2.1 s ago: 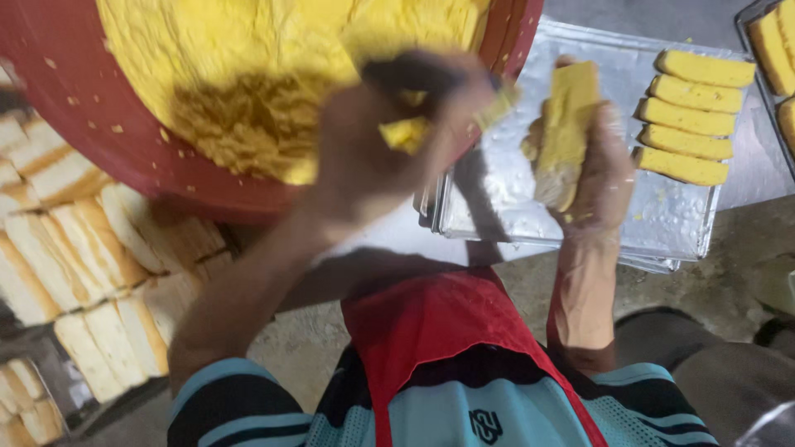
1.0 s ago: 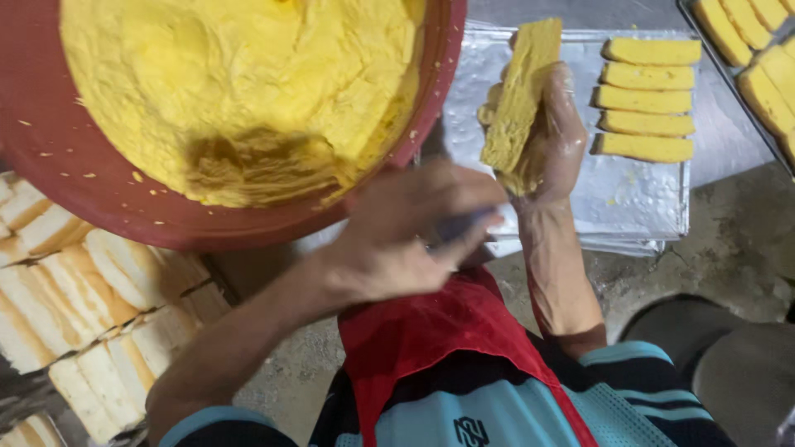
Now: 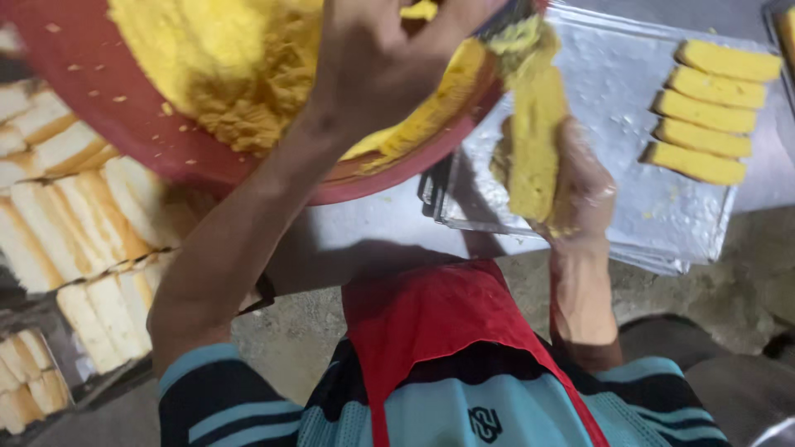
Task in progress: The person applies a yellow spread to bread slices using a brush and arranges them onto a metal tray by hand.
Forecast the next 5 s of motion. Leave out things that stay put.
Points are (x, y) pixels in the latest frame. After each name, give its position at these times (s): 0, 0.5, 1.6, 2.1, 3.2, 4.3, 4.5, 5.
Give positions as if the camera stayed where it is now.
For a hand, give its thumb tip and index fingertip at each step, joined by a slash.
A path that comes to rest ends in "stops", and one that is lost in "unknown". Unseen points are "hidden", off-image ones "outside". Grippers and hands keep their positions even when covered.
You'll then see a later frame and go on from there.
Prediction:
blue-handled brush: (497, 25) (416, 95) (536, 247) (483, 107) (397, 60) (548, 119) (531, 251) (470, 173)
bread slice: (537, 139) (604, 147) (556, 123) (560, 115) (592, 149) (567, 158) (598, 162) (649, 201)
left hand: (492, 46)/(479, 47) (429, 105)/(411, 116) (537, 229)/(567, 210) (506, 122)/(510, 107) (434, 94)/(417, 87) (558, 159)/(574, 133) (547, 262)/(558, 239) (489, 182)/(496, 158)
right hand: (587, 116)/(537, 94) (620, 132)/(595, 110) (608, 99)/(575, 57) (623, 90)/(586, 51) (616, 130)/(582, 90) (599, 146)/(576, 95) (639, 153)/(625, 119) (701, 236)/(689, 224)

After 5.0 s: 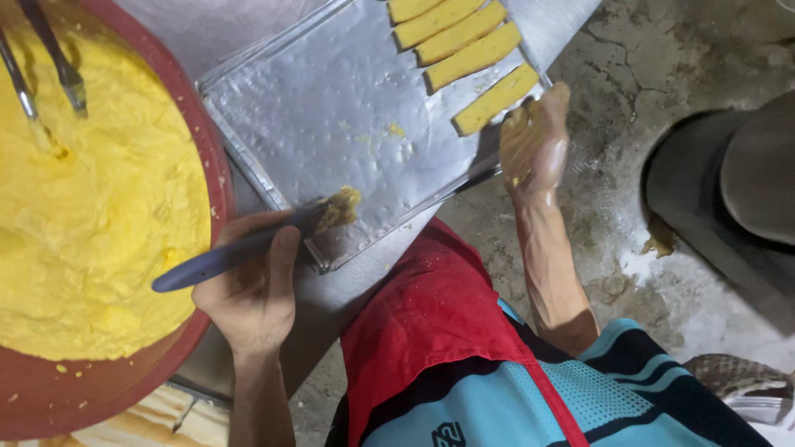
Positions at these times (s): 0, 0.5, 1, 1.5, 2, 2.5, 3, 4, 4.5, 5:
blue-handled brush: (261, 242) (263, 252) (242, 283) (186, 344) outside outside outside outside outside outside
bread slice: (496, 99) (511, 68) (402, 132) stops
left hand: (287, 232)/(272, 214) (287, 242)/(277, 228) (262, 267)/(250, 256) (203, 334)/(181, 328) outside outside outside outside outside outside
right hand: (550, 99)/(541, 92) (533, 84)/(520, 72) (509, 61)/(544, 25) (438, 72)/(435, 56) outside (175, 400)/outside (175, 402)/outside (162, 439)/outside outside (213, 441)/outside

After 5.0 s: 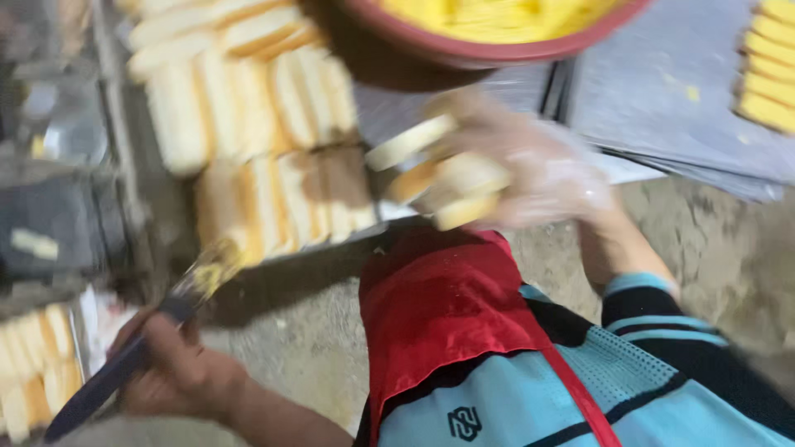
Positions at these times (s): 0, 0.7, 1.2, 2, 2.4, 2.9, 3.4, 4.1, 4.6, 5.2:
blue-handled brush: (149, 335) (405, 147) (503, 2) (607, 53) outside outside outside outside (759, 15) (775, 43)
bunch of plain bread slices: (437, 174) (701, 107) stops
bread slice: hidden hidden hidden (753, 128) (712, 105) (685, 87) (749, 105) (755, 91) (687, 90) (682, 107)
left hand: (153, 315)/(151, 308) (409, 140)/(390, 133) (533, 5)/outside (619, 66)/(601, 63) outside outside outside (722, 12)/(711, 5) (747, 61)/(782, 40) outside
right hand: (462, 205)/(439, 160) (648, 110)/(664, 87) (636, 128)/(656, 90) outside/(766, 103) (779, 85)/(731, 58) (745, 53)/(699, 28) (787, 98)/(750, 72) outside/(769, 55) (735, 81)/(698, 56) (737, 87)/(707, 57)

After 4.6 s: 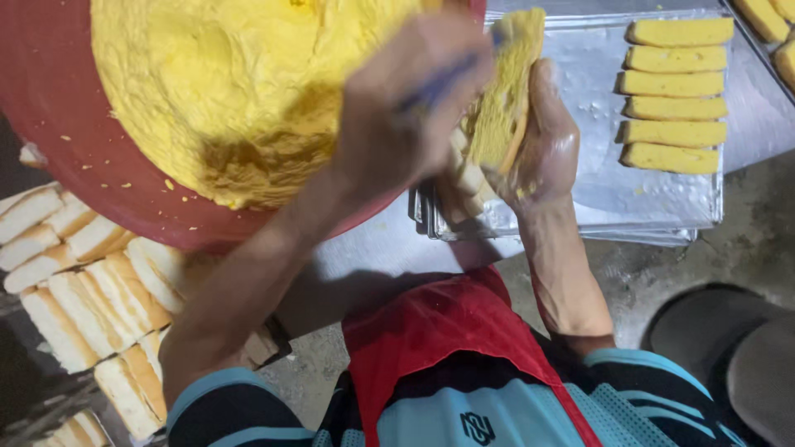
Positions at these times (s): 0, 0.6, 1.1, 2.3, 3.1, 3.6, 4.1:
blue-handled brush: (460, 68) (474, 106) (499, 225) (475, 141) (328, 94) (353, 108) (497, 129)
bread slice: (507, 94) (503, 120) (511, 97) (547, 68) (578, 119) (599, 90) (532, 112)
left hand: (481, 110)/(489, 91) (509, 88)/(513, 62) (500, 216)/(539, 178) (506, 145)/(489, 136) (371, 106)/(352, 100) (375, 117)/(375, 122) (532, 140)/(537, 105)
right hand: (549, 72)/(503, 56) (549, 80)/(505, 60) (556, 68)/(511, 52) (591, 64)/(536, 36) (621, 88)/(566, 85) (652, 93)/(619, 70) (571, 92)/(534, 69)

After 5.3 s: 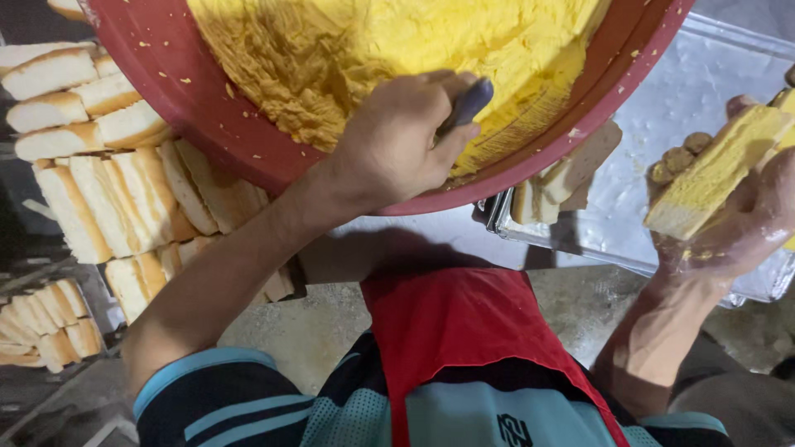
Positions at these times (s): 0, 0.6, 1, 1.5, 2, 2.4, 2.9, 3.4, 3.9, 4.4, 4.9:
blue-handled brush: (462, 109) (603, 179) (606, 169) outside (756, 113) (649, 137) (605, 256) (521, 176) (528, 191) (441, 120) (478, 52)
bread slice: (718, 171) (707, 115) (724, 130) (712, 161) (707, 180) (692, 163) (711, 157) (727, 280) (735, 250) (758, 253) (758, 253)
bread slice: hidden hidden hidden hidden hidden hidden hidden (649, 185) (649, 185) (649, 185) (657, 170)
left hand: (481, 126)/(470, 104) (624, 192)/(634, 170) (654, 190)/(693, 165) outside (739, 156)/(725, 144) (706, 176)/(709, 168) (622, 259)/(663, 240) (549, 183)/(563, 154) (548, 200)/(566, 178) (468, 136)/(464, 111) (514, 82)/(501, 71)
right hand: (791, 163)/(722, 138) (769, 85)/(706, 40) (750, 98)/(700, 49) (790, 124)/(667, 64) (794, 142)/(679, 66) (695, 141)/(664, 89) (730, 129)/(695, 89) (760, 285)/(746, 258) (647, 219)/(759, 258) (630, 191)/(696, 183) (683, 157)/(654, 128)

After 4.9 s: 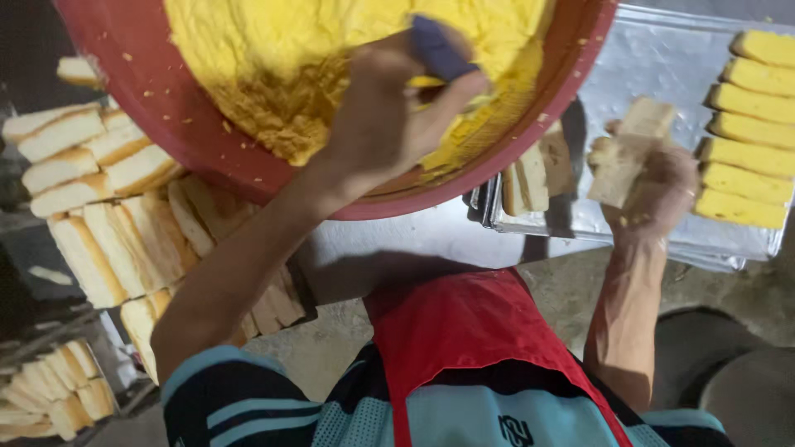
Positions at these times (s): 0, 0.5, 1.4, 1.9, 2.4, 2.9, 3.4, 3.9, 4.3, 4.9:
blue-handled brush: (445, 60) (442, 45) (568, 148) (458, 40) (442, 70) (569, 65) (612, 16) (442, 91) (422, 95) (620, 24)
bread slice: (631, 151) (650, 162) (649, 145) (670, 146) (666, 141) (622, 113) (614, 131) (637, 148) (634, 130) (644, 140)
left hand: (481, 83)/(469, 74) (458, 38)/(463, 41) (604, 185)/(616, 162) (497, 52)/(481, 46) (461, 78)/(462, 81) (584, 138)/(586, 125) (609, 51)/(627, 41) (459, 110)/(431, 112) (429, 78)/(432, 77) (604, 79)/(629, 54)
right hand: (661, 139)/(631, 115) (697, 149)/(663, 107) (648, 119)/(611, 78) (702, 127)/(670, 99) (730, 126)/(672, 102) (642, 90)/(600, 61) (630, 99)/(576, 78) (704, 132)/(642, 118) (714, 131)/(672, 93) (651, 101)/(600, 72)

